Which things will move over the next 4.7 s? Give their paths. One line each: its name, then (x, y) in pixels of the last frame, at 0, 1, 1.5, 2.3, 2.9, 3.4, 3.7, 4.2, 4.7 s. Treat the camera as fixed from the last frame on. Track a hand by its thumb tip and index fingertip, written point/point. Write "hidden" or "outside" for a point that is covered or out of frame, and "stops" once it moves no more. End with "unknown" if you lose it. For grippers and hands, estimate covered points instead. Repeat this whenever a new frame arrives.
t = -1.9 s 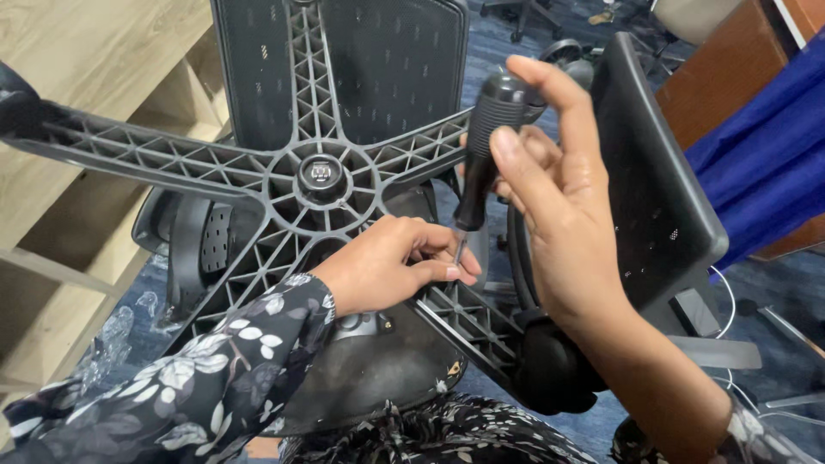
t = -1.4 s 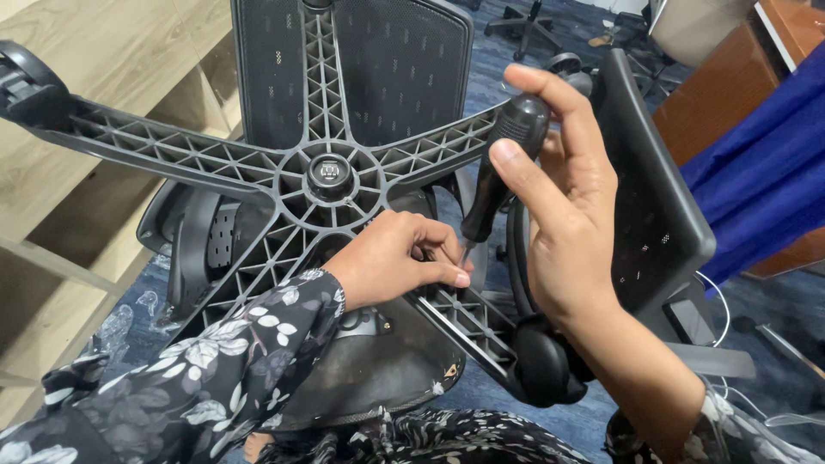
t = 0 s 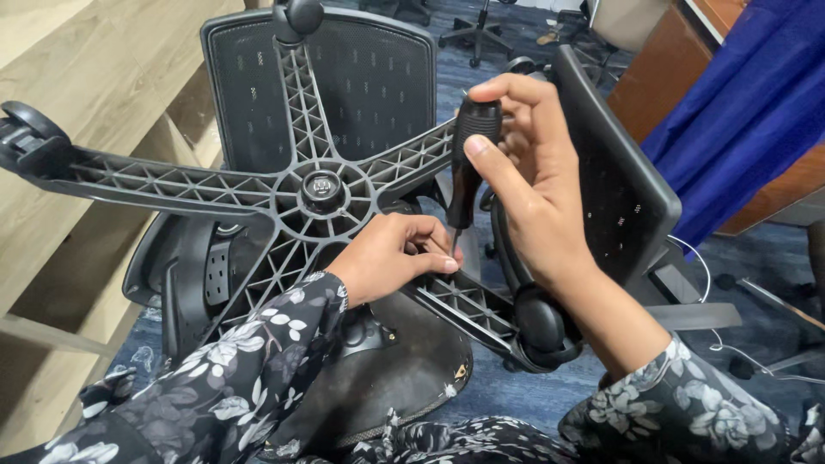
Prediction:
black-handled screwdriver: (469, 170) (478, 171) (484, 179) (489, 179) stops
left hand: (453, 266)/(449, 264) (446, 263)/(467, 255) (453, 274)/(453, 272) (459, 280)/(469, 276) (457, 278)/(441, 274) (452, 280)/(454, 277) (457, 281)/(431, 272) (452, 285)/(449, 281) (452, 277)/(471, 268)
right hand: (469, 146)/(480, 103) (448, 153)/(480, 81) (457, 153)/(495, 103) (472, 155)/(492, 105) (479, 148)/(492, 112) (486, 151)/(499, 99) (468, 163)/(499, 119) (524, 146)/(491, 115) (508, 143)/(518, 87)

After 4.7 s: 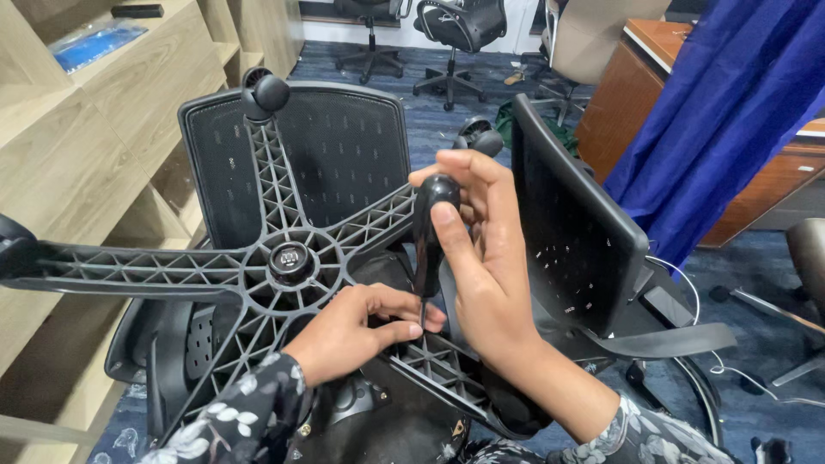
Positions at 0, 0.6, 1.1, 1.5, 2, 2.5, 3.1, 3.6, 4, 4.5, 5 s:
black-handled screwdriver: (429, 245) (453, 255) (424, 249) (365, 241) (393, 242) (415, 252) (426, 254) (422, 244) (433, 247) (431, 251) (425, 246)
left hand: (421, 330)/(441, 318) (431, 334)/(412, 327) (419, 334)/(426, 330) (415, 327)/(397, 304) (429, 339)/(414, 316) (421, 352)/(422, 330) (424, 340)/(426, 329) (417, 339)/(425, 326) (422, 345)/(421, 331) (426, 346)/(413, 337) (422, 336)/(427, 329)
right hand: (437, 206)/(440, 155) (421, 226)/(453, 185) (412, 229)/(407, 183) (364, 273)/(385, 207) (366, 267)/(405, 201) (411, 247)/(421, 186) (397, 248)/(438, 189) (437, 225)/(425, 162) (413, 232)/(422, 182) (397, 248)/(422, 198) (439, 232)/(423, 179)

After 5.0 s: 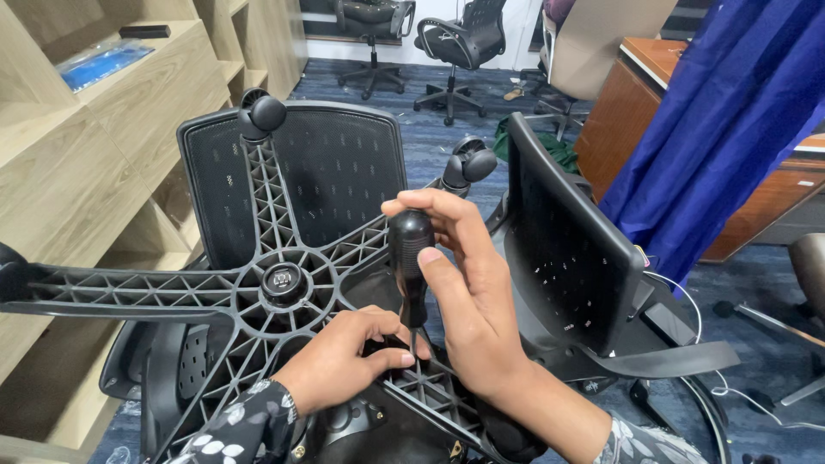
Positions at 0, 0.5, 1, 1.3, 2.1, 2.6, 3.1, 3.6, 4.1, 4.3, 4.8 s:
black-handled screwdriver: (412, 273) (430, 282) (437, 279) (431, 283) (407, 280) (402, 280) (418, 282) (422, 282) (421, 282) (425, 287) (392, 284)
left hand: (413, 360)/(419, 353) (416, 369)/(422, 346) (422, 362)/(407, 359) (414, 358)/(414, 342) (413, 357)/(409, 348) (412, 372)/(417, 343) (424, 380)/(403, 359) (422, 375)/(403, 358) (419, 369)/(403, 365) (422, 384)/(406, 356) (413, 376)/(408, 359)
right hand: (426, 259)/(410, 206) (411, 262)/(407, 211) (409, 255)/(419, 209) (408, 247)/(427, 208) (394, 266)/(398, 207) (391, 272)/(403, 214) (392, 279)/(410, 216) (390, 275)/(408, 214) (389, 276)/(407, 215) (391, 276)/(411, 215) (373, 289)/(398, 213)

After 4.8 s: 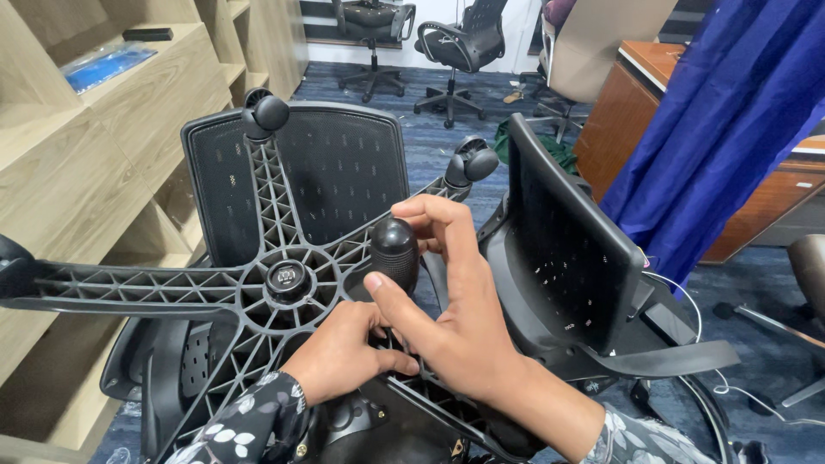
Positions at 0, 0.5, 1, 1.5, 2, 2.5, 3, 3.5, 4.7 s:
black-handled screwdriver: (396, 277) (421, 269) (428, 263) (430, 268) (431, 275) (431, 273) (433, 268) (433, 269) (422, 278)
left hand: (415, 371)/(410, 354) (421, 357)/(420, 352) (416, 353)/(427, 346) (420, 356)/(423, 336) (420, 366)/(416, 329) (425, 370)/(410, 342) (425, 368)/(399, 354) (424, 365)/(400, 360) (421, 364)/(404, 346)
right hand: (377, 283)/(402, 208) (402, 266)/(412, 206) (398, 258)/(419, 201) (394, 262)/(418, 208) (397, 266)/(419, 206) (399, 267)/(422, 209) (398, 267)/(425, 204) (395, 268)/(424, 204) (387, 272)/(420, 201)

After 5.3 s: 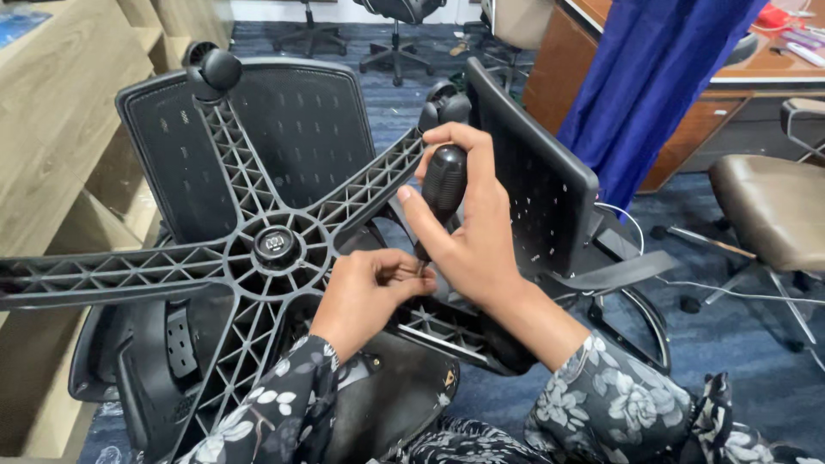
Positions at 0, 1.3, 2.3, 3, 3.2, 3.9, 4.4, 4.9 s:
black-handled screwdriver: (437, 206) (437, 210) (424, 219) (436, 214) (441, 212) (438, 212) (432, 217) (425, 212)
left hand: (426, 283)/(418, 283) (418, 291)/(433, 283) (408, 296)/(416, 294) (417, 294)/(425, 289) (419, 283)/(420, 291) (407, 301)/(407, 297) (421, 297)/(404, 276) (405, 287)/(411, 280)
right hand: (406, 192)/(435, 137) (408, 203)/(432, 147) (401, 212)/(416, 159) (406, 202)/(435, 135) (408, 202)/(436, 133) (409, 203)/(433, 137) (400, 209)/(424, 142) (391, 211)/(417, 137)

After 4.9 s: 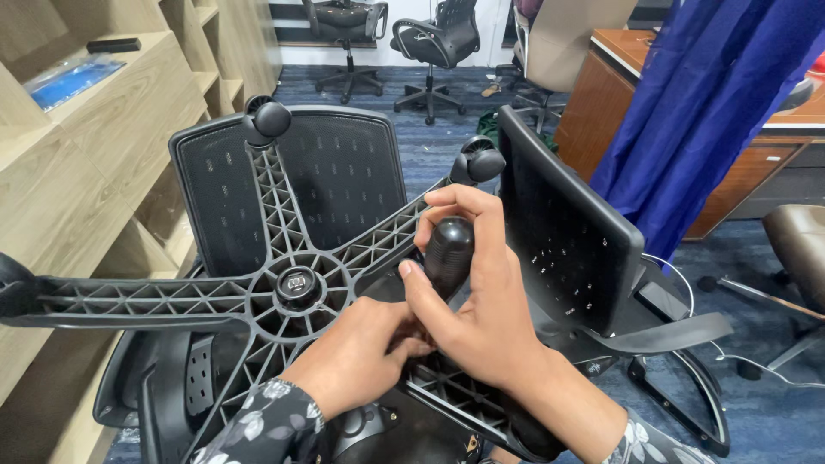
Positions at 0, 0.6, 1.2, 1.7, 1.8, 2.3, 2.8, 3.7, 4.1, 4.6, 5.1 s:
black-handled screwdriver: (443, 273) (434, 267) (440, 272) (441, 271) (441, 271) (448, 266) (438, 265) (433, 256) (412, 261) stops
left hand: (421, 342)/(428, 333) (425, 348)/(431, 331) (445, 357)/(442, 332) (445, 354)/(423, 337) (443, 353)/(419, 339) (424, 345)/(427, 338) (434, 343)/(419, 328) (440, 348)/(413, 339) (434, 359)/(423, 339) stops
right hand: (408, 269)/(438, 198) (409, 268)/(422, 200) (410, 263)/(427, 198) (411, 263)/(432, 202) (408, 265)/(429, 204) (414, 262)/(440, 195) (405, 270)/(426, 199) (412, 247)/(439, 189) (401, 246)/(401, 186) (394, 234)/(423, 186) (426, 233)/(416, 196)

